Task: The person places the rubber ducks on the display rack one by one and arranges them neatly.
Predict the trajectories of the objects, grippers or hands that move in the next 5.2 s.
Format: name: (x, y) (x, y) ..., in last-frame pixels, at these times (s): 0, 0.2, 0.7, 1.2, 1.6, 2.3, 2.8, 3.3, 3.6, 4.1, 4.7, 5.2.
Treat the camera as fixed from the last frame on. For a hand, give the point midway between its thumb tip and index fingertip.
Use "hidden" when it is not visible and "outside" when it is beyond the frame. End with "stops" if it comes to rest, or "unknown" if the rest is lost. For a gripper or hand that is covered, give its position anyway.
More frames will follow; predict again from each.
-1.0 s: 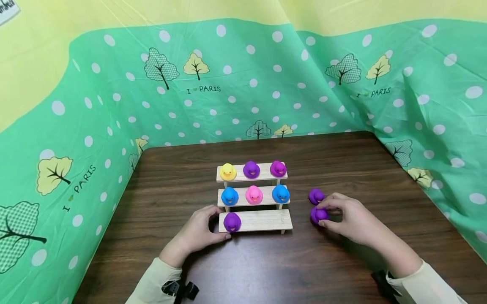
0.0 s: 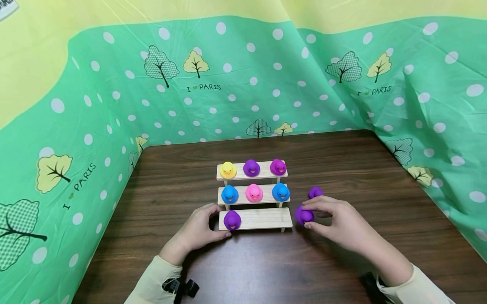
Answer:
purple rubber duck: (305, 216) (300, 217) (282, 221) (270, 221) (263, 220) (256, 219) stops
right hand: (312, 217) (307, 219) (290, 224) (278, 224) (270, 223) (261, 222) (261, 222) (262, 222) (266, 223) (284, 224) (317, 193) (322, 189)

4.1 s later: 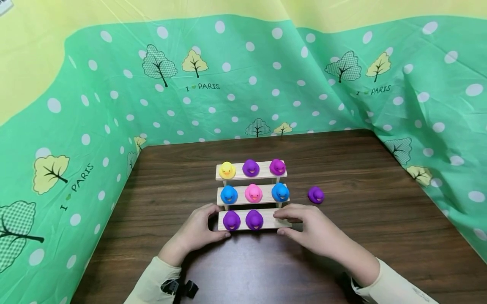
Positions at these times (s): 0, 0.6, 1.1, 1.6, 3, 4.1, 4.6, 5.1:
purple rubber duck: (316, 195) (316, 195) (315, 195) (316, 195) (309, 198) (301, 208) (295, 211) (290, 214)
right hand: (283, 224) (317, 193) (322, 189) (323, 196) (317, 199) (309, 211) (302, 214) (297, 218)

